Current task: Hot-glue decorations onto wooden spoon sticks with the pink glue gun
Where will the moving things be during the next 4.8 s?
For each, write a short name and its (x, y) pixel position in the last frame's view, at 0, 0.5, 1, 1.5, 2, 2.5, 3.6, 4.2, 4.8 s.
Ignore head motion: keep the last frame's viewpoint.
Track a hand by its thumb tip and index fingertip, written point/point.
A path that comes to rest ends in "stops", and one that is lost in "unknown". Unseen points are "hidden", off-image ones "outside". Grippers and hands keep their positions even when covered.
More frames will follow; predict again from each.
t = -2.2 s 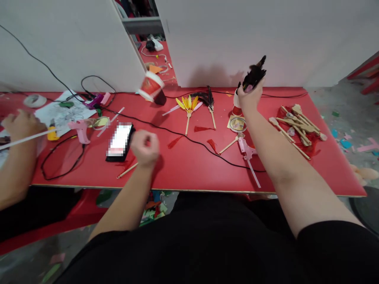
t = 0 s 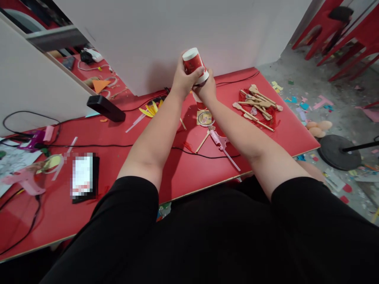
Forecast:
red paper cup: (194, 65) (199, 68) (198, 72) (199, 71) stops
pink glue gun: (218, 140) (218, 140) (218, 140) (218, 140) (218, 140) (223, 138) (256, 115) (251, 116) (244, 118)
wooden spoon stick with red tassel: (203, 141) (203, 141) (203, 141) (203, 141) (203, 141) (204, 142) (186, 117) (172, 112) (173, 111)
left hand: (208, 63)/(196, 50) (207, 71)/(198, 58) (211, 77)/(194, 59) (207, 90)/(198, 75) unknown

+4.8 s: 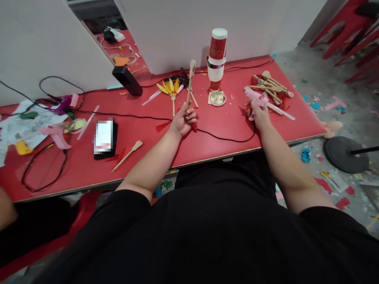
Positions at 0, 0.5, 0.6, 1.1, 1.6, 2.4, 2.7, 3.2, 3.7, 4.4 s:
pink glue gun: (256, 97) (253, 101) (255, 100) (253, 98) (254, 99) (256, 100) (257, 100) (259, 99) (253, 99) (246, 106)
wooden spoon stick with red tassel: (190, 84) (187, 86) (188, 84) (185, 83) (197, 99) (209, 101) (206, 102) (205, 98) (220, 97) (217, 105)
left hand: (189, 97)/(193, 102) (192, 98)/(193, 104) (191, 99)/(193, 105) (190, 101)/(192, 105) (202, 108)/(198, 110) (214, 120)/(211, 119) (216, 124)/(212, 118) (213, 121)/(211, 115) (222, 114)/(220, 115) (223, 117)/(217, 114)
right hand: (250, 97)/(248, 106) (246, 102)/(245, 108) (246, 101)/(245, 107) (248, 100)/(245, 106) (248, 100)/(245, 106) (249, 105)/(247, 107) (250, 105)/(248, 107) (251, 103)/(250, 107) (248, 104)/(242, 105) (241, 110)/(238, 112)

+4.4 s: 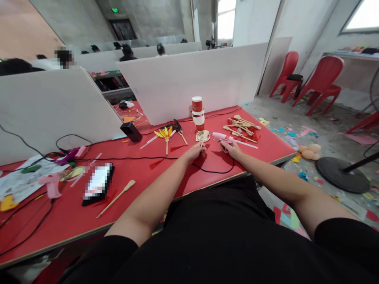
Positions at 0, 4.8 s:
left hand: (208, 149)/(203, 147) (201, 142)/(197, 150)
right hand: (219, 141)/(219, 143) (208, 141)/(210, 138)

